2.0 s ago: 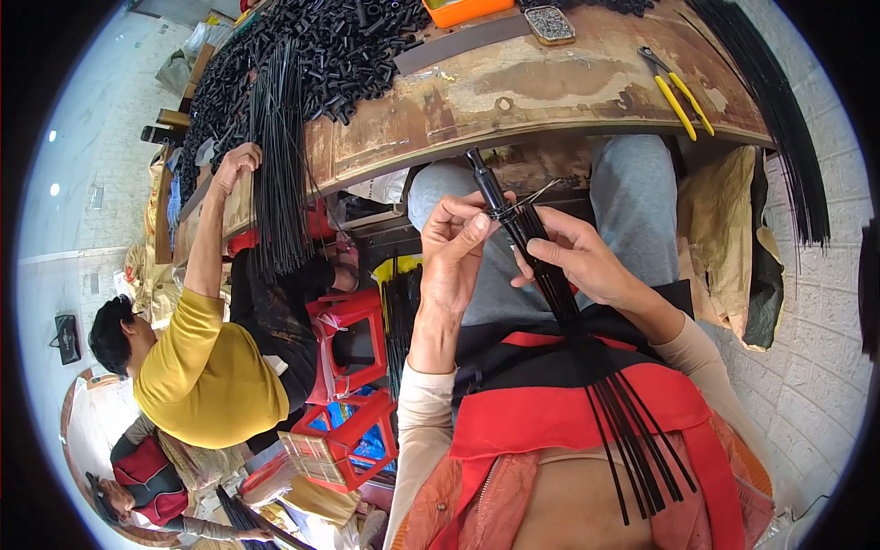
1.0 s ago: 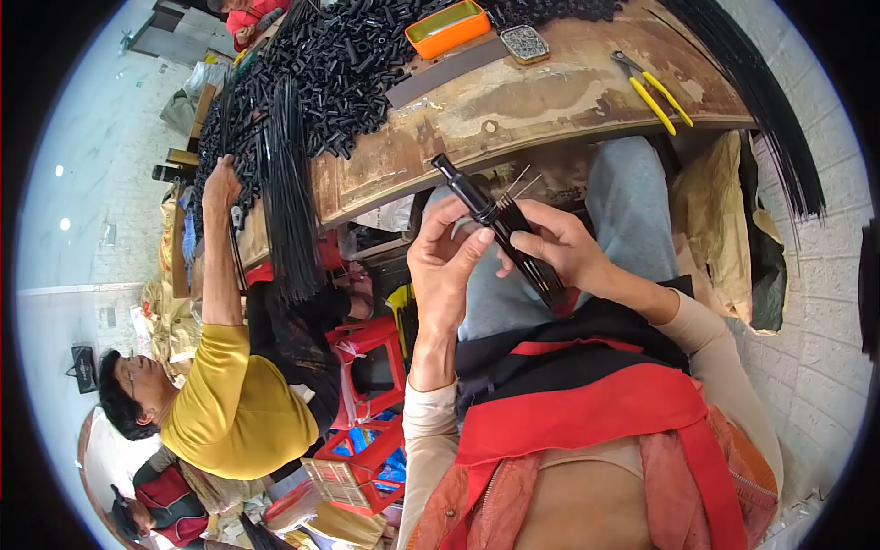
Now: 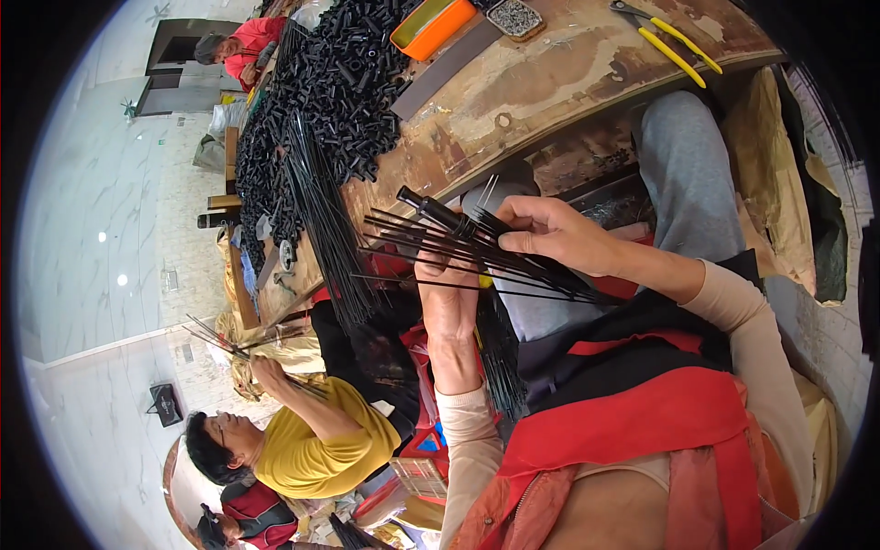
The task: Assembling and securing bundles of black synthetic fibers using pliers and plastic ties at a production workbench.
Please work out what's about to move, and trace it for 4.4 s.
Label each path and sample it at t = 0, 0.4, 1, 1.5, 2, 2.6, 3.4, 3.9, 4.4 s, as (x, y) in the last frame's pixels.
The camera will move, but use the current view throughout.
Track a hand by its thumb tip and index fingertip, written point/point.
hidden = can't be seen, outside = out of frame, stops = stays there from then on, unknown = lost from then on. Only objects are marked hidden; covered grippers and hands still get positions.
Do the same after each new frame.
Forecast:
bundle of black ribs with plastic runner: (492, 249) (486, 248) (500, 257) (478, 234) (492, 250) (492, 247) (487, 251) (481, 242) (491, 238)
left hand: (462, 246)/(449, 211) (462, 249)/(453, 211) (458, 231)/(461, 204) (502, 226)/(482, 205) (496, 233)/(487, 213) (502, 222)/(495, 213) (514, 228)/(507, 214) (515, 227)/(510, 213) (513, 224)/(516, 213)
right hand: (503, 246)/(494, 240) (499, 245)/(491, 241) (506, 250)/(499, 248) (514, 237)/(508, 226) (516, 235)/(514, 223) (516, 235)/(520, 220) (524, 237)/(521, 226) (527, 232)/(520, 219) (528, 233)/(497, 239)

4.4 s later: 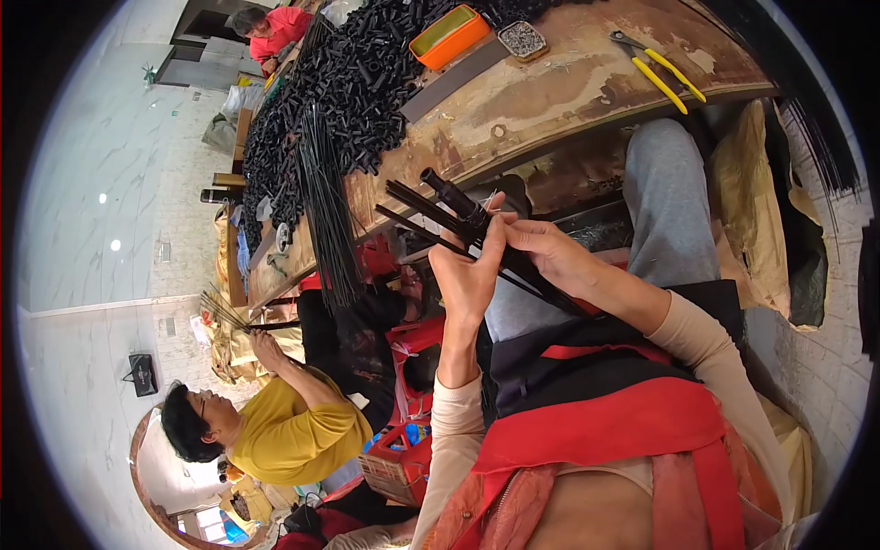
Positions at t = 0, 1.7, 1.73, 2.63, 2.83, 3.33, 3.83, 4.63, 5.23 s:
bundle of black ribs with plastic runner: (476, 231) (519, 240) (519, 242) (530, 260) (519, 241) (520, 241) (511, 247) (509, 238) (516, 237)
yellow-handled pliers: (656, 67) (596, 227) (596, 228) (628, 290) (605, 224) (613, 245) (593, 263) (594, 228) (592, 216)
left hand: (497, 219)/(501, 211) (548, 244)/(555, 208) (550, 247)/(558, 209) (568, 273)/(571, 227) (559, 248)/(557, 205) (554, 250)/(560, 208) (540, 259)/(544, 248) (536, 234)/(540, 231) (546, 236)/(548, 243)
right hand: (510, 230)/(482, 234) (628, 241)/(575, 207) (627, 236)/(574, 204) (617, 325)/(612, 284) (623, 254)/(625, 202) (627, 250)/(650, 244) (610, 253)/(627, 276) (622, 224)/(581, 190) (635, 199)/(585, 167)

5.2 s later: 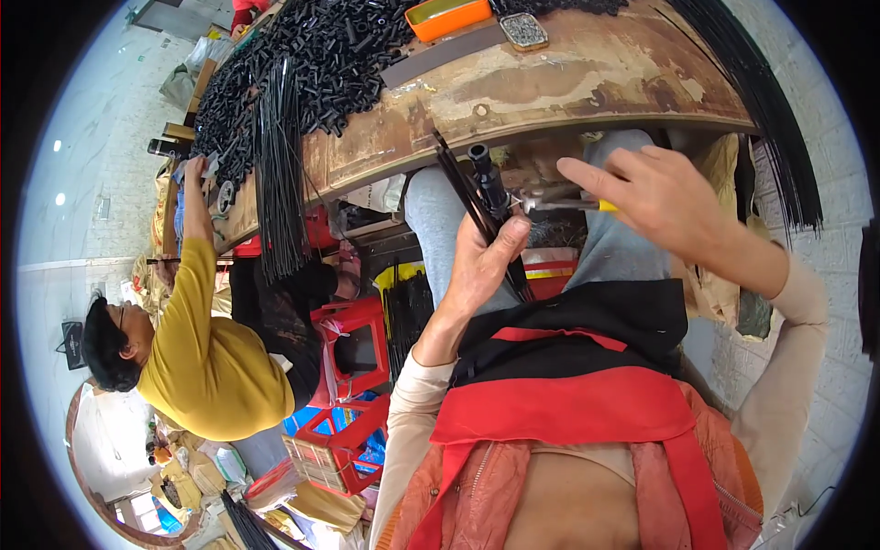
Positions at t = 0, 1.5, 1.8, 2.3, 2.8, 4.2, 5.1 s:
bundle of black ribs with plastic runner: (488, 216) (481, 237) (481, 229) (481, 236) (489, 256) (456, 217) (481, 226)
yellow-handled pliers: (584, 202) (584, 259) (574, 234) (565, 256) (569, 249) (531, 51) (573, 178)
left hand: (521, 219)/(519, 227) (526, 255)/(535, 212) (525, 238)/(523, 211) (527, 246)/(516, 229) (527, 272)/(518, 241) (487, 210)/(489, 198) (490, 234)/(518, 189)
right hand: (612, 197)/(574, 158) (615, 289)/(606, 268) (584, 254)/(579, 220) (569, 264)/(574, 280) (575, 286)/(602, 300) (516, 67)/(511, 73) (530, 214)/(523, 212)

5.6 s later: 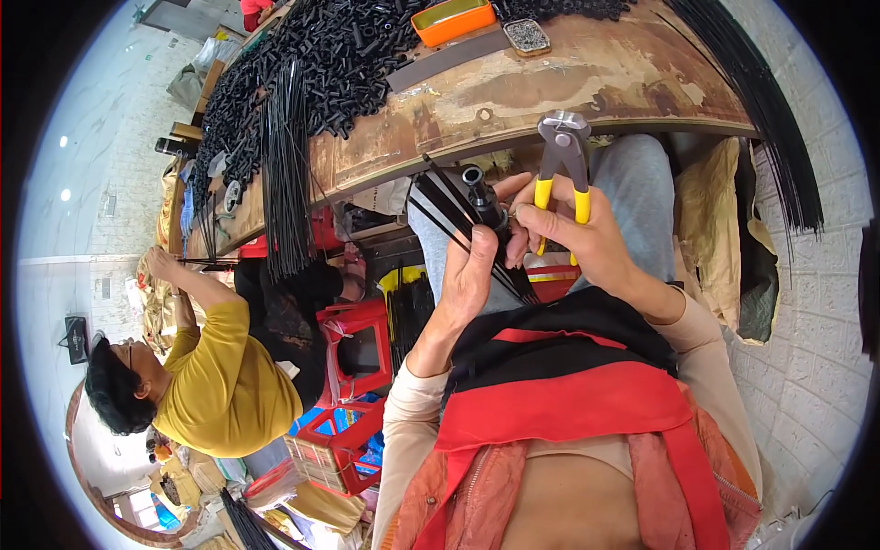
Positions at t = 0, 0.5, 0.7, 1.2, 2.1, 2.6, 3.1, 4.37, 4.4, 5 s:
bundle of black ribs with plastic runner: (484, 224) (478, 221) (475, 229) (474, 231) (485, 205) (332, 220) (634, 187) (541, 242) (541, 243) (535, 230)
yellow-handled pliers: (562, 183) (554, 208) (533, 173) (555, 248) (575, 210) (578, 104) stops
left hand: (478, 230)/(519, 183) (472, 226)/(511, 177) (459, 222)/(510, 176) (461, 228)/(510, 224) (481, 196)/(521, 202) (241, 213)/(285, 164) (442, 194)/(470, 179) (531, 227)/(518, 224) (530, 226)/(517, 223) (531, 236)/(528, 220)
right hand: (527, 214)/(521, 220) (518, 218)/(516, 206) (520, 213)/(519, 206) (562, 257)/(551, 248) (582, 235)/(587, 218) (555, 161)/(567, 130) (730, 197)/(742, 172) (545, 239)/(567, 214) (545, 241)/(566, 216) (551, 237)/(553, 207)

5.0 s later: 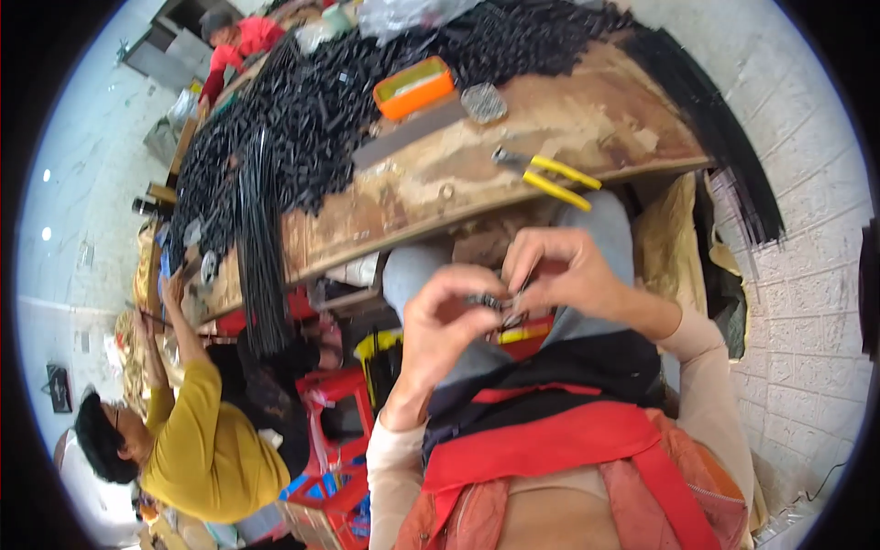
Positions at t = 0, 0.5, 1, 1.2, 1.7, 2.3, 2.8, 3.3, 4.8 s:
bundle of black ribs with plastic runner: (500, 313) (488, 271) (493, 258) (491, 274) (511, 293) (525, 328) (526, 333) (525, 325) (548, 316)
small round black plastic cap: hidden hidden hidden (501, 86) (526, 225) (542, 268) (545, 277) (543, 267) (532, 261)
left hand: (498, 318)/(494, 304) (485, 254)/(480, 243) (501, 252)/(485, 248) (495, 259)/(487, 243) (524, 282)/(528, 239) (534, 306)/(539, 267) (536, 307)/(539, 266) (534, 297)/(538, 266) (535, 285)/(518, 265)
right hand: (516, 319)/(516, 293) (522, 121)/(515, 119) (516, 82)/(513, 73) (505, 96)/(500, 88) (534, 227)/(517, 230) (560, 262)/(533, 258) (550, 267)/(536, 254) (552, 264)/(546, 253) (542, 281)/(530, 237)

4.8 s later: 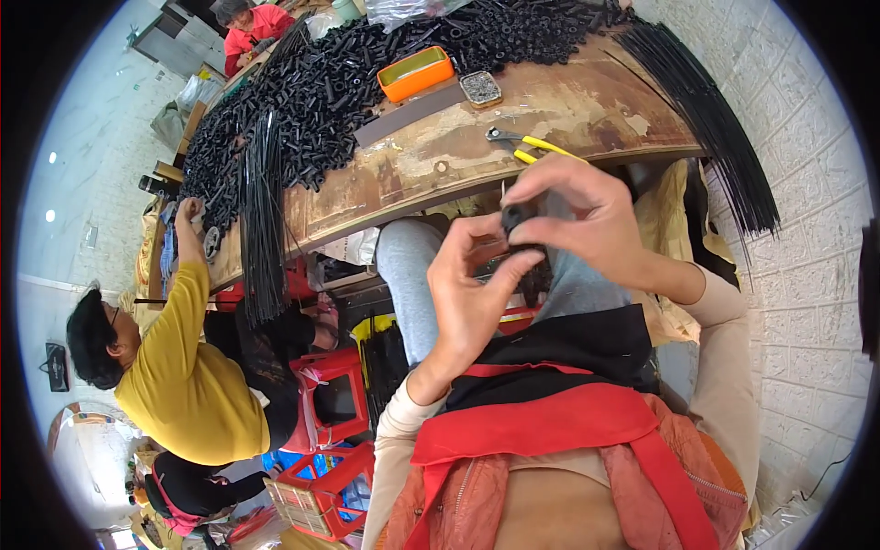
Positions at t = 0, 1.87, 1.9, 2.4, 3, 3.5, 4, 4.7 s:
bundle of black ribs with plastic runner: (531, 272) (431, 253) (431, 252) (416, 240) (441, 299) (437, 316) (447, 297) (457, 292)
yellow-handled pliers: (525, 146) (525, 146) (525, 146) (525, 142) (495, 250) (501, 275) (516, 273) (539, 293)
small round black plastic cap: (516, 219) (391, 197) (391, 198) (389, 199) (410, 254) (431, 291) (444, 278) (453, 269)
left hand: (519, 245)/(503, 224) (405, 200)/(407, 181) (403, 200)/(406, 180) (404, 200)/(411, 196) (440, 256)/(441, 228) (466, 303)/(462, 251) (478, 297)/(479, 248) (479, 290)/(489, 245)
right hand: (524, 237)/(512, 193) (439, 261)/(447, 258) (440, 260)/(447, 257) (534, 158)/(541, 130) (517, 248)/(478, 209) (524, 264)/(489, 237) (550, 292)/(529, 249) (567, 338)/(541, 291)

